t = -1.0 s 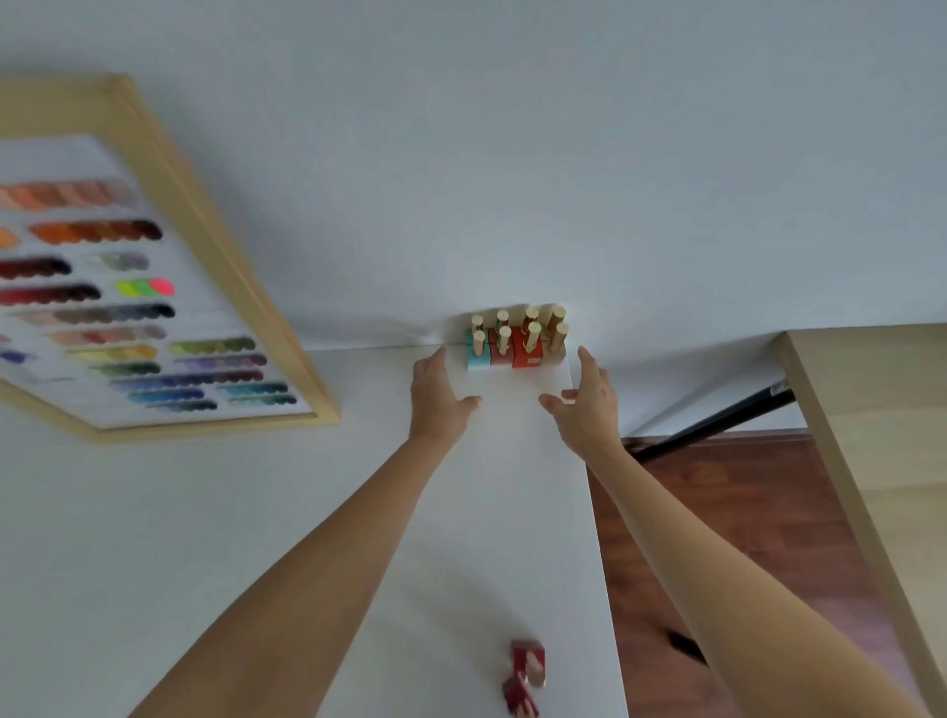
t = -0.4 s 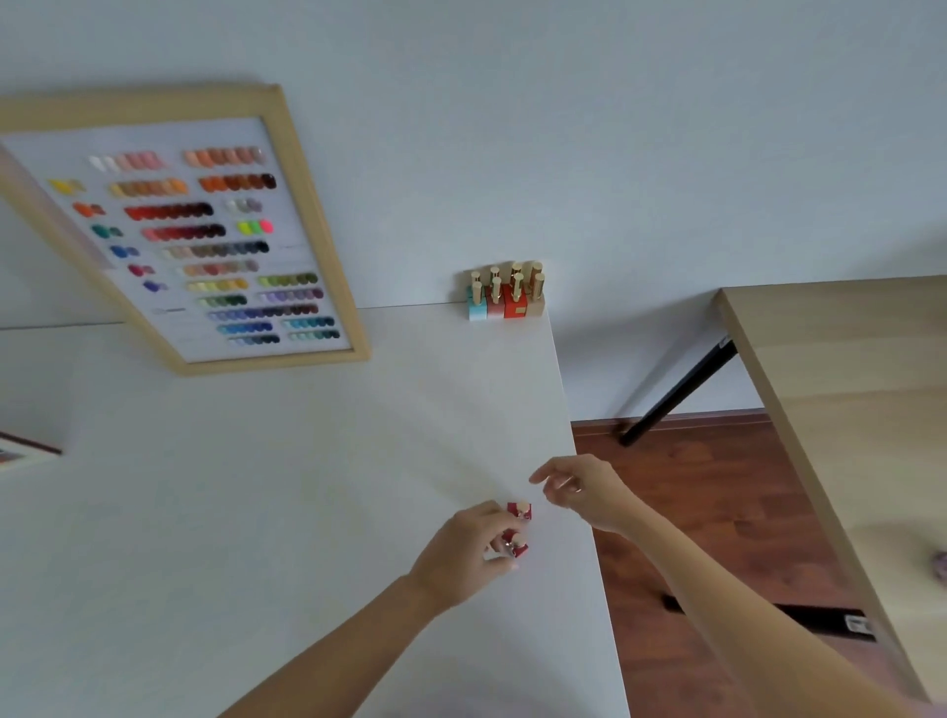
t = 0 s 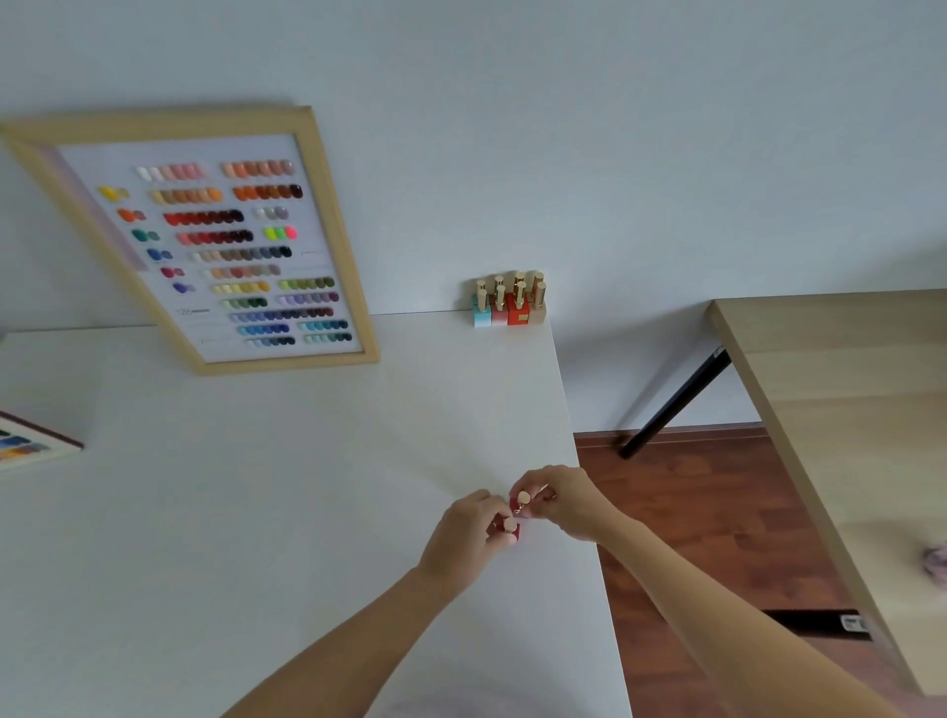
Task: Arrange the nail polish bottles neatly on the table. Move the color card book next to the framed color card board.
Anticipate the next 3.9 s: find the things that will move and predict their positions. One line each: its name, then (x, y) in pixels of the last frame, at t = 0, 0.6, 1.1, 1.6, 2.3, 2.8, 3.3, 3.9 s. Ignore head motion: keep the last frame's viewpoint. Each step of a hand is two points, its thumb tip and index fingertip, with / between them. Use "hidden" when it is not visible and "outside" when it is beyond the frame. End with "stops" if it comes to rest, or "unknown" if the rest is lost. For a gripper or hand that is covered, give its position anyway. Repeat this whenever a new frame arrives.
pair of dark red nail polish bottles: (513, 517) (508, 526) (444, 375) (460, 317) (462, 308) (460, 307) (460, 307) hidden
open color card book: (30, 441) (30, 441) (30, 441) (30, 441) (30, 441) (30, 441) (30, 441) outside
left hand: (508, 535)/(505, 524) (504, 543)/(509, 516) (453, 387)/(444, 361) (465, 332)/(455, 311) (466, 328)/(458, 311) (378, 365)/(383, 349) outside outside
right hand: (524, 512)/(514, 504) (539, 473)/(524, 461) (479, 414)/(497, 380) (480, 422)/(497, 389) (480, 421)/(498, 387) (462, 402)/(472, 380) (97, 364)/(103, 358) outside

